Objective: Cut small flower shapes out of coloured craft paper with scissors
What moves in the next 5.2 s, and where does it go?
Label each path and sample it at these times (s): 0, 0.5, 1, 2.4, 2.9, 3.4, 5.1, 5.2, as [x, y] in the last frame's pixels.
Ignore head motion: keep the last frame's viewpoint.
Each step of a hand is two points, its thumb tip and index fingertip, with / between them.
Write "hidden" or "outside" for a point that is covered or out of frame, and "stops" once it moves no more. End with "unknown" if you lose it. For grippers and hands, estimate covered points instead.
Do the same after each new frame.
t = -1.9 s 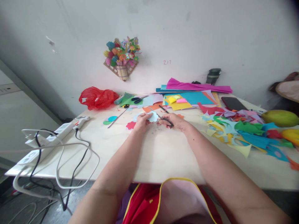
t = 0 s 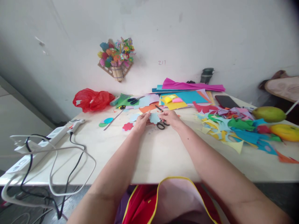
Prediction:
light blue paper flower: [155, 118] [154, 115] [154, 115] [154, 114] [143, 109] [129, 124] stops
left hand: [152, 112]/[153, 116] [153, 117]/[148, 119] [149, 112]/[149, 116] [154, 114]/[148, 118] [140, 108]/[138, 113] [124, 123]/[123, 122] [130, 114]/[128, 116] [129, 113]/[127, 116]
right hand: [156, 116]/[159, 118] [158, 110]/[159, 115] [156, 117]/[159, 117] [153, 116]/[159, 118] [162, 109]/[164, 115] [163, 111]/[164, 116] [162, 116]/[161, 115] [158, 118]/[157, 117]

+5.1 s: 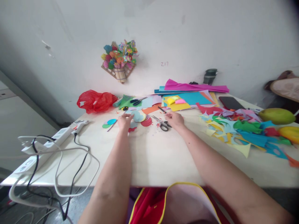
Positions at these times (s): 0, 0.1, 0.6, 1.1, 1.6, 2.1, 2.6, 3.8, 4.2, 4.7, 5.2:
light blue paper circle: [139, 116] [139, 116] [141, 120] [141, 120] [141, 120] [140, 121] [140, 116] [148, 114] [131, 108] [139, 110] [150, 116]
left hand: [133, 115]/[131, 117] [132, 114]/[130, 117] [128, 110]/[130, 113] [124, 114]/[124, 113] [126, 113]/[128, 112] [125, 112]/[131, 113] [131, 109]/[133, 112] [149, 113]/[146, 116] [129, 106]/[131, 109] [139, 108]/[138, 111] [151, 114]/[147, 117]
right hand: [165, 117]/[164, 116] [161, 120]/[160, 118] [154, 128]/[152, 124] [150, 126]/[151, 123] [143, 123]/[145, 116] [142, 120]/[146, 118] [143, 117]/[146, 120] [155, 113]/[157, 116] [158, 116]/[157, 117] [175, 108]/[171, 105] [177, 119]/[180, 113]

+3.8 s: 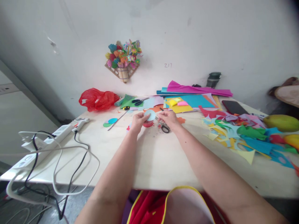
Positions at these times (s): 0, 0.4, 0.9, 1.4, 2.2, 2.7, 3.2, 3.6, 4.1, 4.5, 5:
light blue paper circle: [150, 115] [133, 108] [141, 111] [152, 117] [154, 119] [155, 119] [156, 120] hidden hidden hidden hidden
orange paper flower: [181, 120] [181, 120] [181, 120] [181, 120] [171, 114] [161, 117] [158, 118] stops
left hand: [151, 113]/[148, 116] [131, 106]/[132, 109] [141, 108]/[139, 111] [153, 115]/[149, 118] [155, 117]/[150, 119] [155, 116]/[152, 120] [155, 115]/[153, 120] [157, 119]/[152, 121] [158, 119]/[153, 121] [158, 120]/[154, 121] [154, 114]/[153, 120]
right hand: [157, 114]/[158, 117] [160, 117]/[158, 118] [177, 110]/[173, 107] [179, 121]/[182, 116] [169, 114]/[173, 113] [159, 114]/[162, 114] [155, 118]/[157, 116] [156, 114]/[158, 112] [156, 115]/[160, 118] [156, 117]/[162, 120] [156, 118]/[162, 119]

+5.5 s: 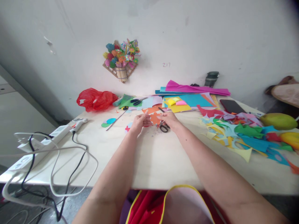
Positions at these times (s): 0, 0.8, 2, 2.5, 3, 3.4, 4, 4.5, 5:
light blue paper circle: hidden hidden hidden hidden hidden hidden [157, 121] [150, 115] [142, 111]
orange paper flower: [156, 118] [155, 118] [155, 119] [155, 119] [155, 119] [155, 119] [155, 116] [171, 114] [175, 118]
left hand: [148, 109]/[149, 117] [147, 109]/[150, 118] [157, 120]/[154, 122] [157, 120]/[153, 121] [157, 120]/[155, 121] [157, 120]/[155, 122] [158, 121]/[153, 122] [152, 114]/[149, 117] [142, 110]/[138, 114]
right hand: [155, 117]/[159, 119] [155, 117]/[160, 119] [153, 117]/[160, 120] [158, 108]/[158, 117] [154, 117]/[159, 119] [155, 118]/[160, 120] [157, 114]/[161, 120] [175, 114]/[174, 115] [178, 114]/[181, 111]

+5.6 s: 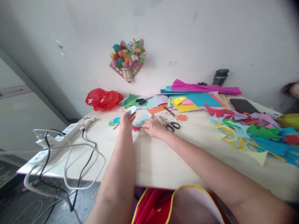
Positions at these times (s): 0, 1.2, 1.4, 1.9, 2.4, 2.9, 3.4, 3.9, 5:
light blue paper circle: [132, 110] [134, 114] [133, 112] [128, 108] [146, 115] hidden hidden hidden hidden
red paper flower: [136, 128] [136, 128] [135, 127] [138, 115] [150, 113] [155, 114] [155, 116] [158, 117] [158, 117]
left hand: [130, 111]/[130, 110] [134, 114]/[133, 113] [132, 113]/[132, 111] [127, 109]/[126, 109] [145, 110]/[143, 113] [149, 111]/[153, 113] [158, 115]/[157, 117] [161, 118]/[161, 119] [160, 118]/[158, 119]
right hand: [144, 128]/[141, 129] [139, 127]/[138, 129] [139, 125]/[138, 126] [143, 114]/[144, 116] [152, 112]/[155, 115] [159, 113]/[161, 115] [159, 112]/[161, 114] [156, 114]/[161, 117] [160, 109]/[162, 115]

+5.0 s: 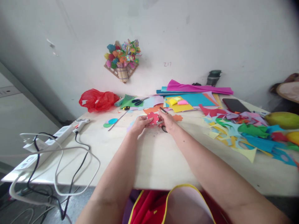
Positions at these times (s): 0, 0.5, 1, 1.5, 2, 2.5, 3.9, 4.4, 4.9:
red paper flower: [153, 118] [153, 119] [153, 119] [153, 119] [153, 118] [153, 117] [154, 117] [154, 116] [147, 112]
left hand: [156, 119]/[154, 120] [156, 119]/[154, 121] [156, 119]/[154, 120] [154, 116]/[152, 120] [152, 113]/[153, 118] [156, 119]/[154, 119] [157, 117]/[154, 119] [157, 116]/[155, 117] [151, 111]/[148, 113]
right hand: [155, 109]/[158, 116] [152, 116]/[156, 118] [152, 116]/[157, 118] [153, 116]/[157, 119] [153, 115]/[158, 117] [153, 114]/[158, 116] [155, 112]/[158, 116] [153, 114]/[158, 115] unknown

